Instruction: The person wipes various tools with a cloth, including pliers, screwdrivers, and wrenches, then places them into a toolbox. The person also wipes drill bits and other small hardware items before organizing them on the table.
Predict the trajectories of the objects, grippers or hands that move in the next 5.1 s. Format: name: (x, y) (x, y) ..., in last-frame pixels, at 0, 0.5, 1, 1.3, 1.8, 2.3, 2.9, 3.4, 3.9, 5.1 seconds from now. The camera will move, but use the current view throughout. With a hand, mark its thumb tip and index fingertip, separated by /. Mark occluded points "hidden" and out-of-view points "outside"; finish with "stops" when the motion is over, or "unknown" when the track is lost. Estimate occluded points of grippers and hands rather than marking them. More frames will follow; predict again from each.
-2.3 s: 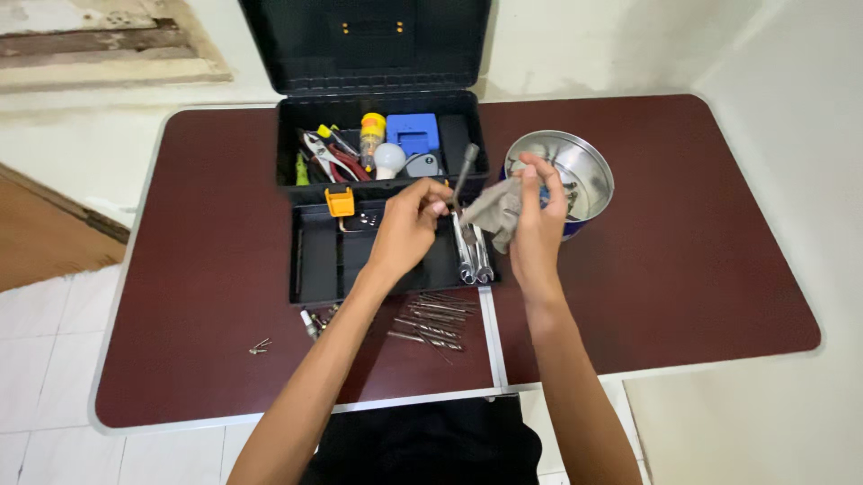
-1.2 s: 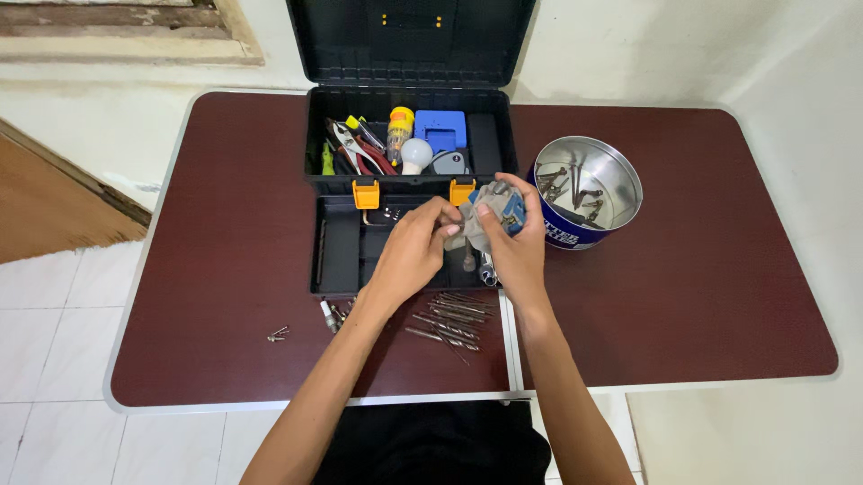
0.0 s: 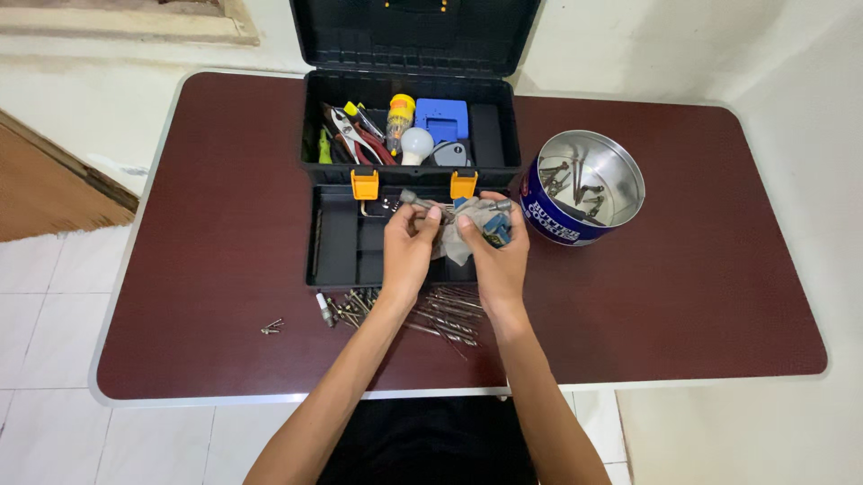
three-way metal socket wrench: (449, 213) (469, 213) (459, 218) (454, 211) (444, 213) (437, 223) (444, 227) (444, 223) (413, 220) (434, 223)
grey and blue cloth: (475, 226) (492, 226) (488, 231) (478, 227) (468, 228) (473, 235) (477, 240) (471, 246) (483, 261) (459, 259)
left hand: (436, 210)/(441, 212) (459, 211)/(459, 214) (450, 208)/(447, 216) (444, 206)/(442, 212) (436, 209)/(432, 217) (430, 217)/(427, 227) (435, 211)/(434, 222) (438, 210)/(435, 215) (409, 203)/(404, 207) (432, 215)/(426, 214)
right hand: (463, 219)/(482, 196) (477, 218)/(491, 198) (486, 214)/(504, 192) (463, 215)/(480, 193) (453, 216)/(469, 193) (470, 220)/(484, 201) (476, 221)/(492, 211) (454, 233)/(467, 220) (488, 242)/(489, 221) (456, 258)/(448, 254)

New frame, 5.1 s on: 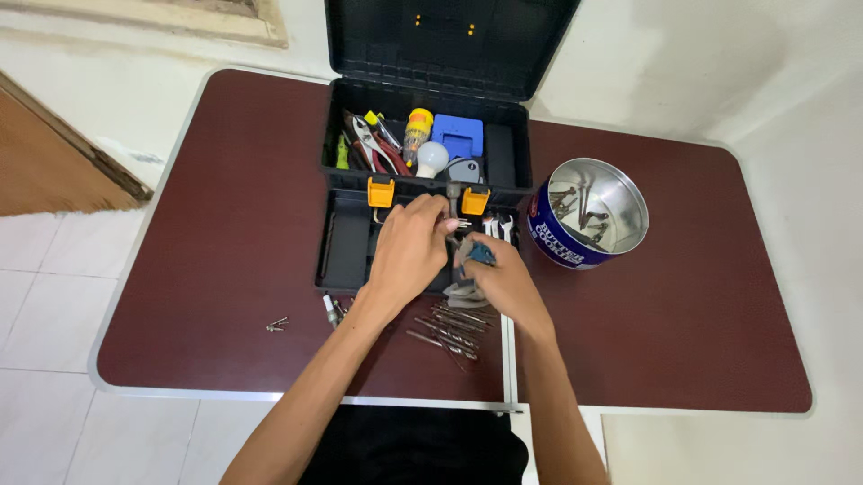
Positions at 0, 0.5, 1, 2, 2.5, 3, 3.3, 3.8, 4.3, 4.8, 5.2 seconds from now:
three-way metal socket wrench: (450, 229) (459, 216) (460, 218) (444, 221) (444, 223) (452, 214) (436, 216) (434, 220) (445, 221) (439, 222) (452, 222)
grey and blue cloth: (469, 267) (491, 250) (460, 229) (463, 233) (464, 231) (476, 226) (472, 241) (457, 213) (458, 235) (492, 232) (489, 226)
left hand: (448, 221)/(443, 220) (432, 224)/(444, 215) (441, 231)/(442, 226) (435, 200)/(436, 201) (437, 197)/(435, 204) (447, 217)/(452, 209) (437, 214)/(437, 215) (431, 218)/(426, 217) (440, 227)/(434, 227) (437, 219)/(430, 222) (449, 219)/(445, 219)
right hand: (467, 265)/(459, 261) (501, 229)/(493, 221) (457, 220)/(449, 204) (459, 214)/(456, 212) (462, 216)/(457, 213) (474, 203)/(472, 200) (472, 217)/(470, 206) (456, 227)/(456, 194) (446, 248)/(451, 228) (492, 219)/(499, 198) (480, 227)/(492, 213)

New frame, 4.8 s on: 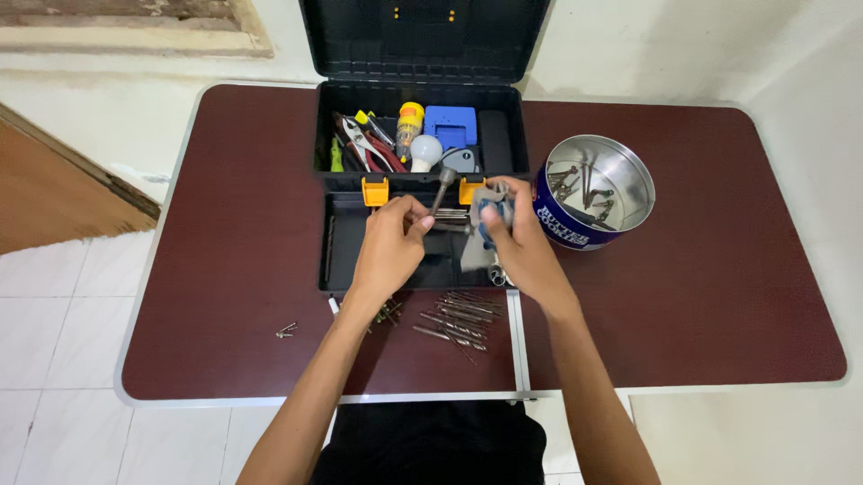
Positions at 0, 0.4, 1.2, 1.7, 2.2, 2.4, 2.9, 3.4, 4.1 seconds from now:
grey and blue cloth: (485, 226) (482, 220) (475, 243) (475, 246) (468, 239) (500, 253) (446, 232) (469, 241) (471, 212)
left hand: (429, 218)/(423, 221) (441, 216)/(438, 217) (443, 220)/(441, 220) (438, 222)/(435, 220) (427, 223)/(424, 223) (416, 218)/(410, 218) (423, 220)/(421, 216) (436, 221)/(434, 219) (433, 222)/(433, 220)
right hand: (483, 213)/(491, 190) (472, 223)/(484, 207) (461, 255)/(468, 247) (461, 249)/(465, 230) (453, 240)/(460, 227) (480, 238)/(475, 214) (450, 241)/(452, 208) (476, 257)/(470, 204) (470, 219)/(473, 185)

